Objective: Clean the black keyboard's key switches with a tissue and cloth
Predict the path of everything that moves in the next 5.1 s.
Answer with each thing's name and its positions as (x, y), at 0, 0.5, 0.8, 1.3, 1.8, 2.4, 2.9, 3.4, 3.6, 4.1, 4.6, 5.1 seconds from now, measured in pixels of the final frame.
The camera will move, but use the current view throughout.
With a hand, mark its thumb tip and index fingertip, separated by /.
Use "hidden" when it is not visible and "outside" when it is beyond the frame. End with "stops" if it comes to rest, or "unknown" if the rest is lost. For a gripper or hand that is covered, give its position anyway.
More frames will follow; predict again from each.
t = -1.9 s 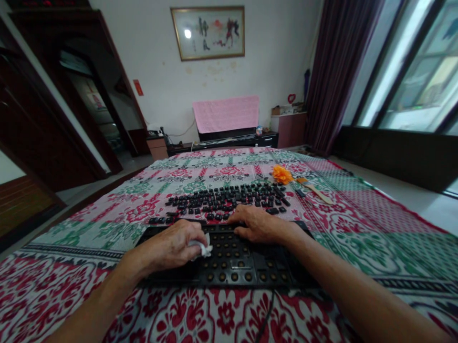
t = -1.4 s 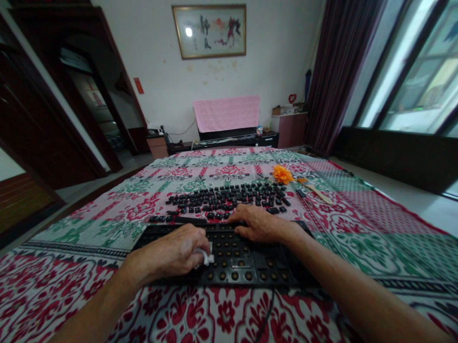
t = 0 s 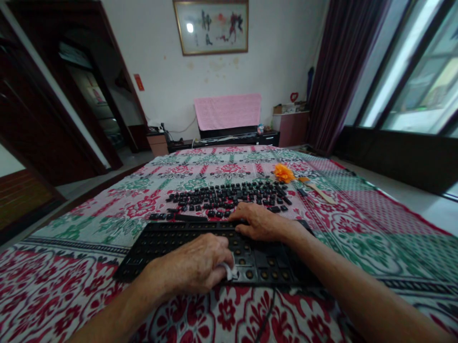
crumpled white tissue: (230, 270) (237, 270) (237, 269) (214, 272) (202, 270) (210, 260) (202, 257) (198, 255) (198, 254) (200, 257) (194, 246) (205, 240)
left hand: (224, 271)/(230, 275) (236, 271)/(237, 275) (233, 271)/(235, 275) (208, 273)/(219, 278) (196, 268)/(204, 273) (204, 259)/(213, 261) (197, 259)/(206, 260) (191, 255)/(201, 256) (190, 256)/(200, 257) (194, 259)/(202, 261) (189, 245)/(199, 246) (197, 240)/(202, 242)
right hand: (239, 228)/(228, 223) (239, 227)/(227, 224) (239, 228)/(227, 224) (239, 228)/(229, 224) (240, 228)/(228, 224) (239, 228)/(227, 223) (239, 228)/(227, 223) (239, 228)/(228, 223) (237, 228)/(227, 221) (237, 227)/(227, 227) (227, 233)/(219, 225) (227, 230)/(219, 226)

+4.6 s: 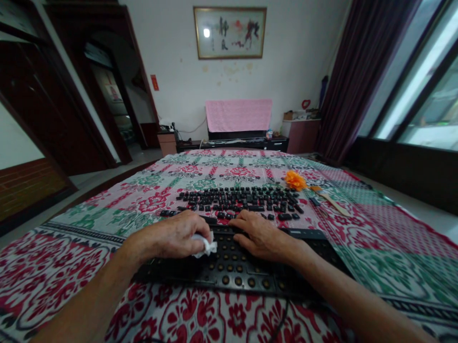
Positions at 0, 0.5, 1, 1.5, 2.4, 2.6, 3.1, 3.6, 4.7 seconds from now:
crumpled white tissue: (206, 246) (216, 241) (216, 240) (214, 237) (222, 227) (221, 228) (223, 227) (209, 224) (205, 238)
left hand: (202, 245)/(210, 246) (209, 240)/(212, 243) (209, 239)/(216, 243) (207, 236)/(214, 240) (216, 225)/(219, 229) (215, 226)/(216, 233) (219, 228)/(222, 233) (203, 224)/(208, 227) (198, 238)/(208, 242)

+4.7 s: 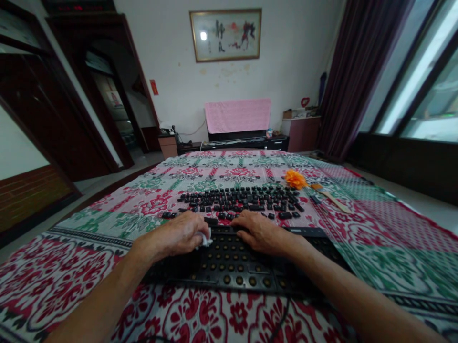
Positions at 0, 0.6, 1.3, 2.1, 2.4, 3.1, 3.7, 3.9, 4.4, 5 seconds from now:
crumpled white tissue: (205, 239) (207, 252) (214, 256) (216, 259) (221, 262) (214, 272) (216, 275) (235, 276) (232, 279) (193, 269)
left hand: (198, 239)/(208, 242) (197, 252)/(209, 256) (206, 258)/(219, 261) (208, 254)/(221, 256) (211, 262)/(222, 261) (205, 273)/(216, 276) (217, 270)/(214, 279) (225, 273)/(228, 279) (226, 280)/(234, 284) (183, 267)/(196, 272)

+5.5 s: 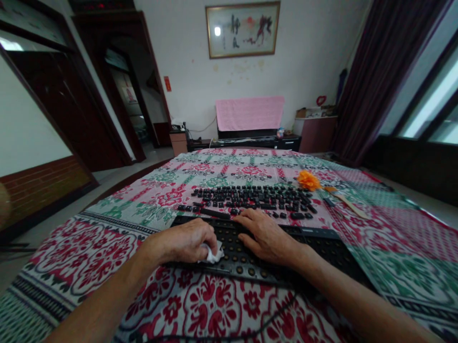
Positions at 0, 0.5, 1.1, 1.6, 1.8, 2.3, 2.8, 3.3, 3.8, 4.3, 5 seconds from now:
crumpled white tissue: (214, 253) (224, 232) (222, 233) (206, 225) (211, 230) (213, 230) (216, 223) (212, 229) (208, 233) (204, 232) (190, 231)
left hand: (205, 253)/(217, 259) (217, 232)/(224, 235) (213, 232)/(223, 235) (199, 225)/(206, 226) (207, 233)/(214, 232) (207, 231)/(214, 231) (209, 223)/(217, 224) (204, 230)/(212, 231) (199, 232)/(210, 234) (193, 230)/(203, 232) (181, 229)/(192, 233)
right hand: (243, 235)/(234, 220) (241, 236)/(233, 228) (243, 236)/(236, 228) (238, 239)/(229, 229) (232, 244)/(226, 230) stops

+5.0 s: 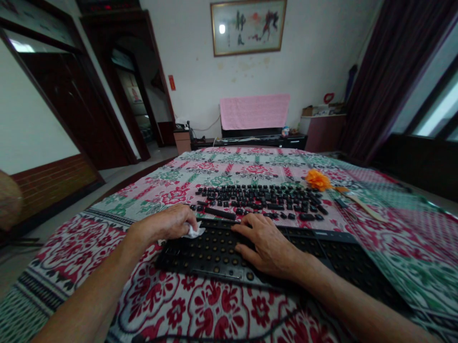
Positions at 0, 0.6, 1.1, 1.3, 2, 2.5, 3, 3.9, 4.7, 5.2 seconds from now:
crumpled white tissue: (195, 231) (182, 229) (181, 216) (182, 222) (202, 240) (205, 232) (195, 234) (188, 234) (205, 238) (200, 237)
black keyboard without keycaps: (260, 253) (260, 253) (260, 253) (260, 253) (260, 253) (260, 253) (260, 253) (260, 253) (275, 254) (278, 254)
left hand: (185, 229)/(196, 233) (174, 227)/(184, 231) (175, 219)/(182, 220) (175, 225)/(182, 225) (195, 241)/(203, 241) (198, 233)/(208, 233) (183, 232)/(196, 235) (182, 233)/(191, 233) (195, 237)/(205, 238) (191, 239)/(200, 238)
right hand: (240, 247)/(233, 230) (240, 247)/(234, 230) (240, 246)/(232, 230) (240, 245)/(232, 230) (240, 246)/(233, 230) (240, 246)/(233, 230) (240, 246)/(233, 230) (245, 289)/(234, 233) (277, 305)/(248, 235) (255, 300)/(235, 236)

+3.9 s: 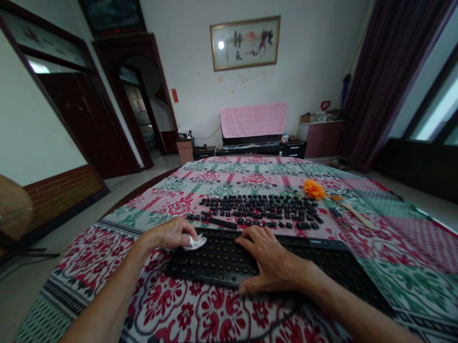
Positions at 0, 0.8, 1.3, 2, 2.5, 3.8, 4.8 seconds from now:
crumpled white tissue: (195, 243) (210, 247) (206, 246) (199, 249) (200, 249) (203, 255) (187, 261)
black keyboard without keycaps: (260, 261) (275, 261) stops
left hand: (190, 242)/(197, 243) (201, 246)/(210, 247) (198, 248)/(206, 247) (193, 250)/(198, 251) (194, 250)/(200, 251) (197, 239)/(200, 234) (197, 240)/(204, 232)
right hand: (247, 293)/(236, 242) (276, 308)/(249, 244) (256, 303)/(237, 245) (254, 297)/(237, 244) (251, 292)/(237, 245) (217, 249)/(209, 250) (199, 260)/(197, 267)

